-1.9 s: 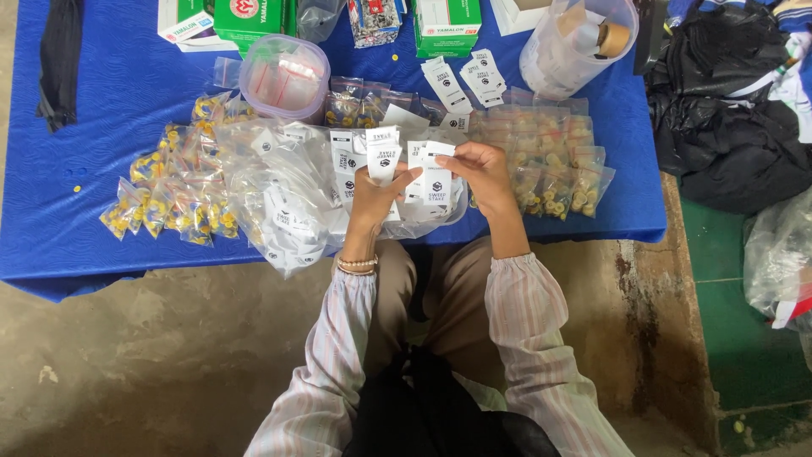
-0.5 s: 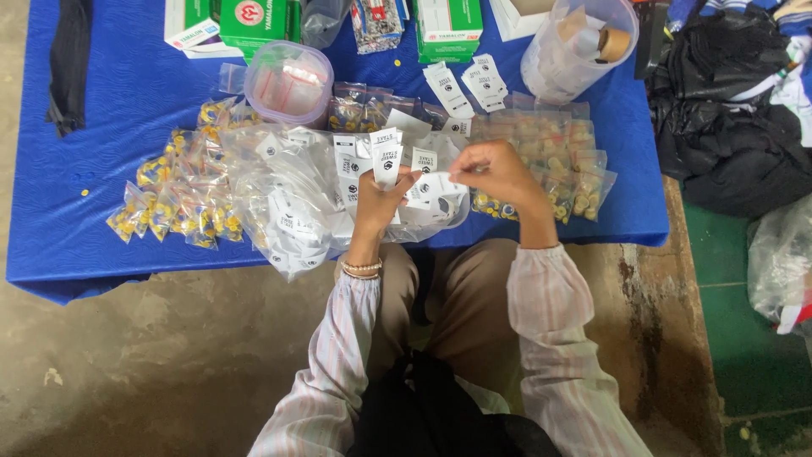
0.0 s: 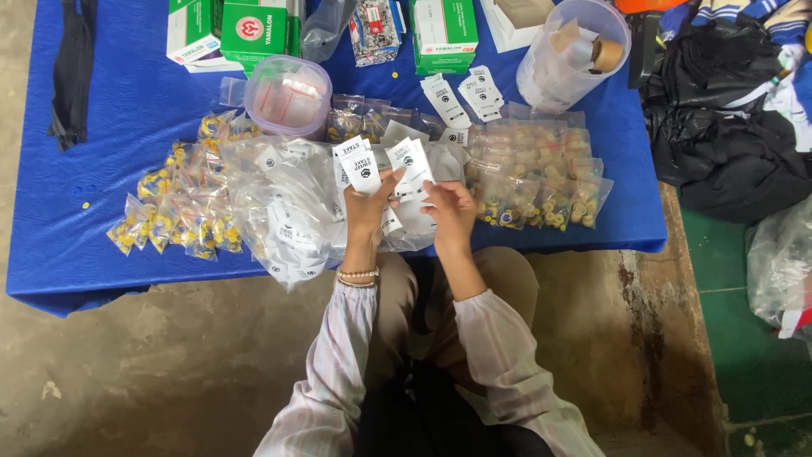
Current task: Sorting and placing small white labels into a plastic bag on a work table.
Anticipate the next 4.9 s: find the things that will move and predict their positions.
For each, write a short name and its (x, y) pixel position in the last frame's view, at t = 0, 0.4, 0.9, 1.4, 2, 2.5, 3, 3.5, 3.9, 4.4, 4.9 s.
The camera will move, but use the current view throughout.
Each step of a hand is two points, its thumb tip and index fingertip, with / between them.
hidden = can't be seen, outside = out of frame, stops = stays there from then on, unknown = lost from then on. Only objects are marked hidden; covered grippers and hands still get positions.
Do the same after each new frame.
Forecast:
white printed label: hidden hidden (446, 164) (452, 162) (429, 174) (435, 165) (413, 169) (428, 171) (430, 167) (410, 165) (405, 171)
right hand: (426, 184)/(433, 185) (426, 172)/(432, 164) (455, 194)/(443, 174) (452, 175)/(463, 177) (433, 171)/(433, 166) (433, 162)/(445, 161) (414, 169)/(420, 152) (434, 165)/(438, 170) (434, 164)/(437, 152) (417, 171)/(424, 164) (414, 178)/(419, 169)

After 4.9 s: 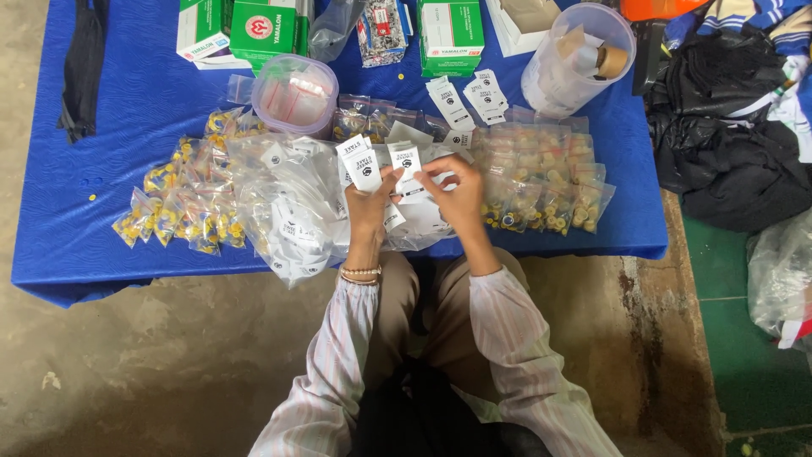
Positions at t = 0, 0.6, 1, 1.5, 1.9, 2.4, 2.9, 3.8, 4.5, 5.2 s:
bunch of white labels: (381, 168) (377, 167) (375, 167) (385, 166) (381, 163) (384, 165) (388, 166) (378, 166) (379, 166) (404, 176)
white printed label: hidden (453, 141) (464, 155) (439, 181) (428, 185) (430, 167) (415, 169) (403, 169) hidden hidden
left hand: (404, 169)/(395, 164) (398, 166)/(389, 164) (400, 165)/(391, 163) (409, 173)/(400, 167) (404, 171)/(397, 166) (411, 174)/(403, 167) (413, 175)/(407, 168) (398, 164)/(391, 165) (398, 165)/(391, 166) (427, 188)/(420, 182)
right hand: (416, 176)/(422, 167) (455, 164)/(453, 152) (464, 152)/(464, 149) (448, 172)/(463, 160) (434, 182)/(438, 169) (438, 169)/(453, 169) (425, 170)/(436, 173) (434, 179)/(439, 167) (433, 175)/(440, 176) (421, 179)/(428, 174)

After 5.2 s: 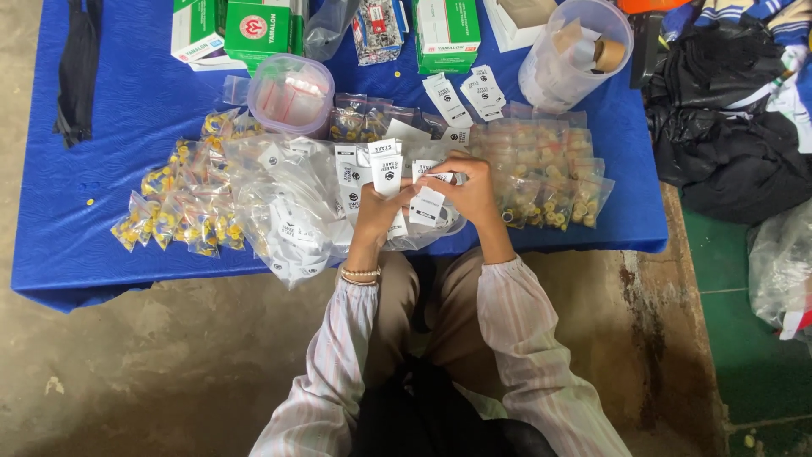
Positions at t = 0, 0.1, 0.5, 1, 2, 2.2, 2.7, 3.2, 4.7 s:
bunch of white labels: (401, 175) (403, 175) (400, 176) (380, 167) (388, 169) (387, 170) (386, 168) stops
white printed label: (436, 178) (440, 177) (425, 182) (402, 167) hidden hidden hidden hidden hidden
white printed label: hidden hidden hidden (442, 167) (436, 159) (425, 167) (419, 167) (406, 168) hidden
left hand: (424, 186)/(417, 180) (431, 193)/(422, 184) (425, 186)/(415, 178) (399, 168)/(391, 166) (410, 175)/(401, 171) (411, 173)/(401, 171) (410, 172)/(400, 168) (401, 169)/(393, 168) (395, 172)/(388, 162)
right hand: (419, 178)/(425, 173) (425, 178)/(431, 172) (420, 176)/(434, 155) (424, 201)/(440, 185) (445, 156)/(461, 157) (434, 169)/(446, 161) (426, 178)/(436, 172) (449, 178)/(447, 175) (465, 167)/(468, 160)

